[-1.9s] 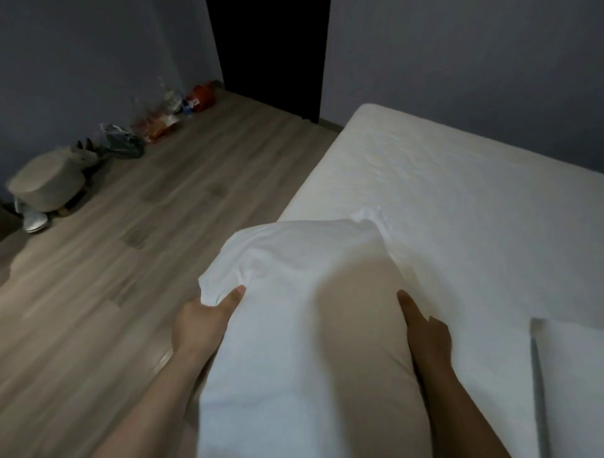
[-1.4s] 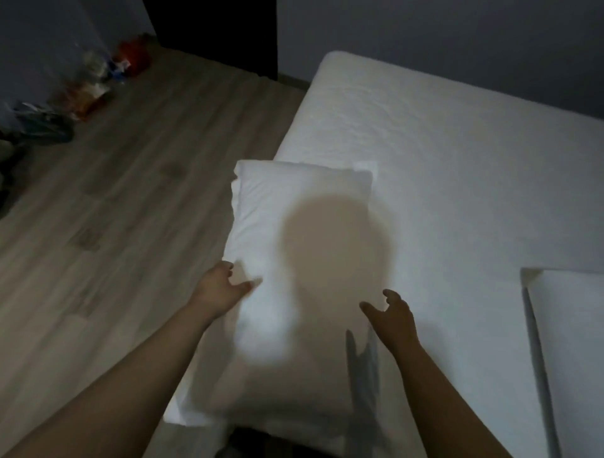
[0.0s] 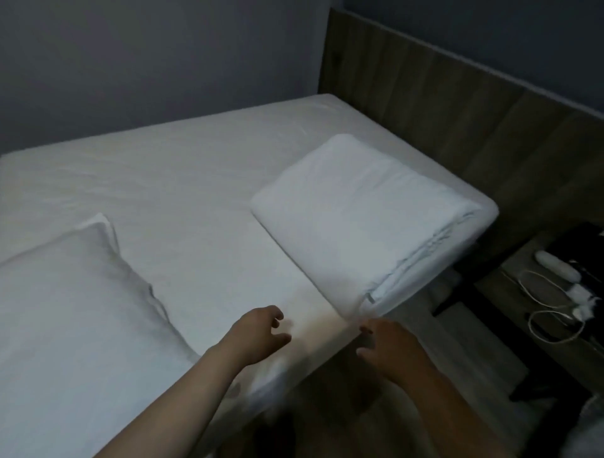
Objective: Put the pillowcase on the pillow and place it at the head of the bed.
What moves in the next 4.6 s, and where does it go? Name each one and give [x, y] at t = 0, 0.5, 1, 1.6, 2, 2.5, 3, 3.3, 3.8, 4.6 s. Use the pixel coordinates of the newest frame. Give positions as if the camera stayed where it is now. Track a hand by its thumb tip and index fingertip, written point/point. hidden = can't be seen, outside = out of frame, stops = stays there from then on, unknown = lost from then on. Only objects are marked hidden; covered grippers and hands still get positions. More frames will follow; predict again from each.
folded white duvet: [359, 222] [359, 222] [359, 222] [359, 222] [359, 222] [359, 222] [362, 216] [354, 227] [349, 232] [375, 200]
left hand: [291, 333]/[283, 314] [376, 305]/[367, 291] [395, 235]/[386, 226] [416, 201]/[402, 196] [395, 182]/[381, 177] [366, 188]/[351, 189] [357, 197]/[307, 215] [340, 216]/[296, 227] [326, 222]/[285, 245] [342, 164]/[330, 181]
right hand: [355, 345]/[356, 320] [434, 309]/[435, 292] [451, 234]/[451, 225] [461, 182]/[455, 173] [430, 165]/[422, 157] [399, 177]/[394, 159] [384, 187]/[392, 174] [374, 194]/[384, 180] [373, 197]/[380, 184] [421, 175]/[427, 190]

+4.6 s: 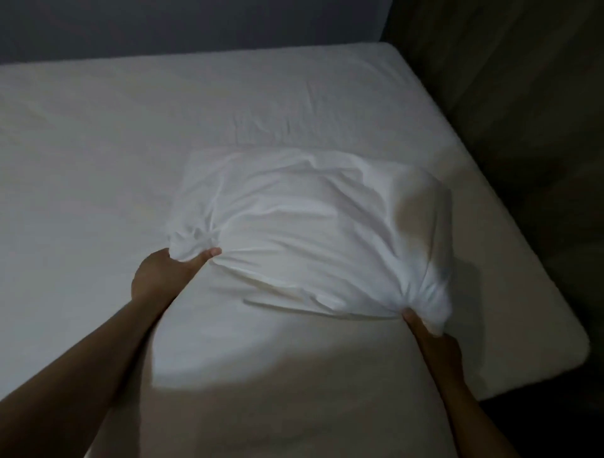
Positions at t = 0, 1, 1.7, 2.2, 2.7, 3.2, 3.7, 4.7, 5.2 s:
folded white duvet: [302, 307] [337, 369] [319, 386] [309, 382] [318, 412] [319, 407] [324, 368] [306, 348] [318, 354]
left hand: [218, 243]/[187, 269] [347, 268]/[316, 251] [333, 377]/[320, 314] [337, 435]/[312, 358] outside outside/[197, 425] [255, 392]/[176, 374] [235, 356]/[190, 363] [219, 357]/[192, 388]
right hand: [400, 309]/[407, 334] outside outside outside outside outside/[461, 437] [394, 349]/[437, 309] [374, 327]/[411, 296] [411, 343]/[432, 342]

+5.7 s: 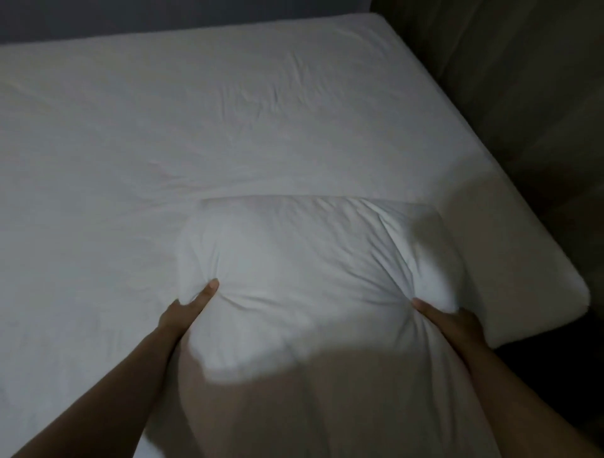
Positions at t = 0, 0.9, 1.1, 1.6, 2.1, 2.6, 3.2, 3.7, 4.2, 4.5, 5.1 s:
folded white duvet: [316, 326] [321, 330] [317, 326] [305, 309] [295, 317] [302, 305] [302, 305] [302, 305] [302, 305] [302, 305] [299, 301]
left hand: [217, 274]/[195, 297] [222, 273]/[205, 299] [223, 239]/[203, 265] [270, 168]/[246, 170] [261, 223]/[265, 201] [249, 313]/[246, 276] [315, 402]/[274, 357] [261, 379]/[222, 359] [266, 334]/[220, 330] [271, 310]/[189, 342] [235, 323]/[171, 349]
right hand: [411, 302]/[436, 311] [418, 307]/[444, 321] [429, 340]/[450, 369] [368, 410]/[380, 446] [357, 363]/[404, 376] [357, 390]/[388, 378] [439, 394]/[444, 358] [404, 349]/[409, 319] [383, 285]/[386, 260] [380, 257]/[388, 225] [352, 258]/[383, 220]

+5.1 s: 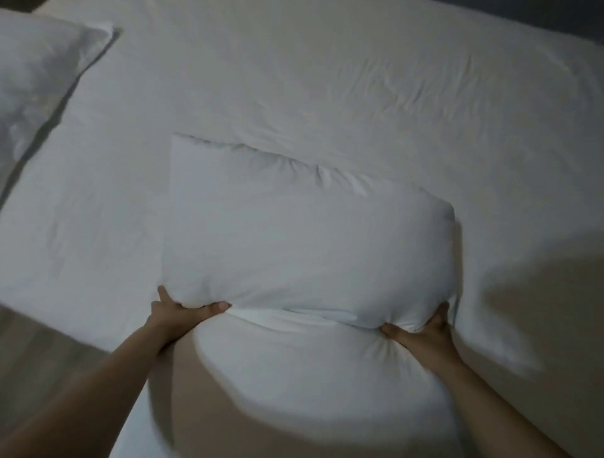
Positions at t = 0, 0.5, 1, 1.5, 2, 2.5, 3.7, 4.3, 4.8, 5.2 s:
folded white duvet: [307, 312] [306, 311] [320, 308] [372, 335] [442, 341] [561, 368] [552, 182] [552, 189] [600, 197] [598, 204]
left hand: [226, 304]/[171, 282] [216, 294]/[170, 285] [187, 252]/[161, 281] [204, 244]/[165, 275] [334, 265]/[267, 272] [578, 331]/[467, 349] [530, 136]/[479, 161] [536, 132]/[473, 154] outside/[603, 162] [584, 284]/[550, 212]
right hand: [379, 324]/[446, 300] [388, 314]/[437, 304] [452, 364]/[482, 374] outside outside outside outside outside outside outside

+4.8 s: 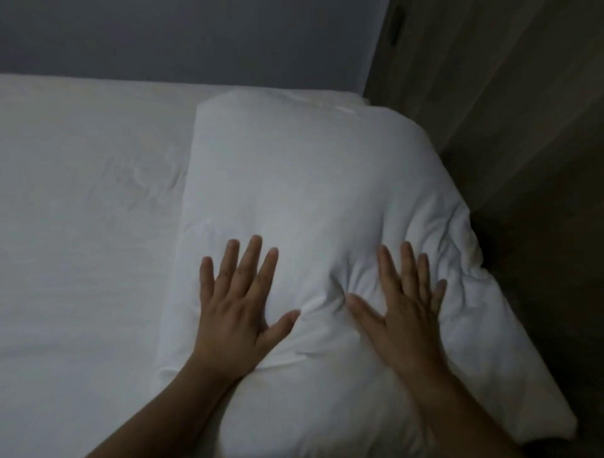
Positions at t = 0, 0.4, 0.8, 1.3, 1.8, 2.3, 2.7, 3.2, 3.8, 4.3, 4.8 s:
folded white duvet: [326, 269] [329, 278] [327, 276] [331, 279] [339, 285] [307, 295] [307, 295] [307, 295] hidden hidden hidden
left hand: [297, 305]/[274, 251] [295, 435]/[253, 325] [293, 448]/[251, 314] [354, 449]/[298, 308] outside/[314, 355] unknown
right hand: [353, 295]/[384, 246] [350, 383]/[389, 323] [420, 372]/[484, 337] [503, 382]/[514, 401] [496, 457]/[515, 424] unknown

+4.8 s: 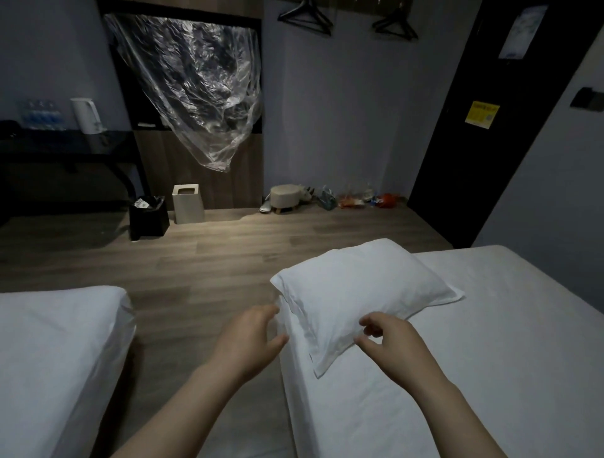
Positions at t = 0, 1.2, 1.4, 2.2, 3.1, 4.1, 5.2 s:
white pillow in pillowcase: [361, 293] [361, 293] [361, 293] [358, 290] [353, 278] [344, 252] outside
left hand: [289, 330]/[280, 302] [301, 220]/[299, 217] [319, 219]/[315, 220] [355, 242]/[342, 245] [356, 227]/[346, 233] [368, 174]/[368, 179] [475, 411]/[484, 404]
right hand: [356, 335]/[358, 322] [345, 242]/[349, 243] [360, 245]/[366, 249] [385, 276]/[390, 298] [391, 264]/[377, 278] [297, 201]/[291, 225] outside

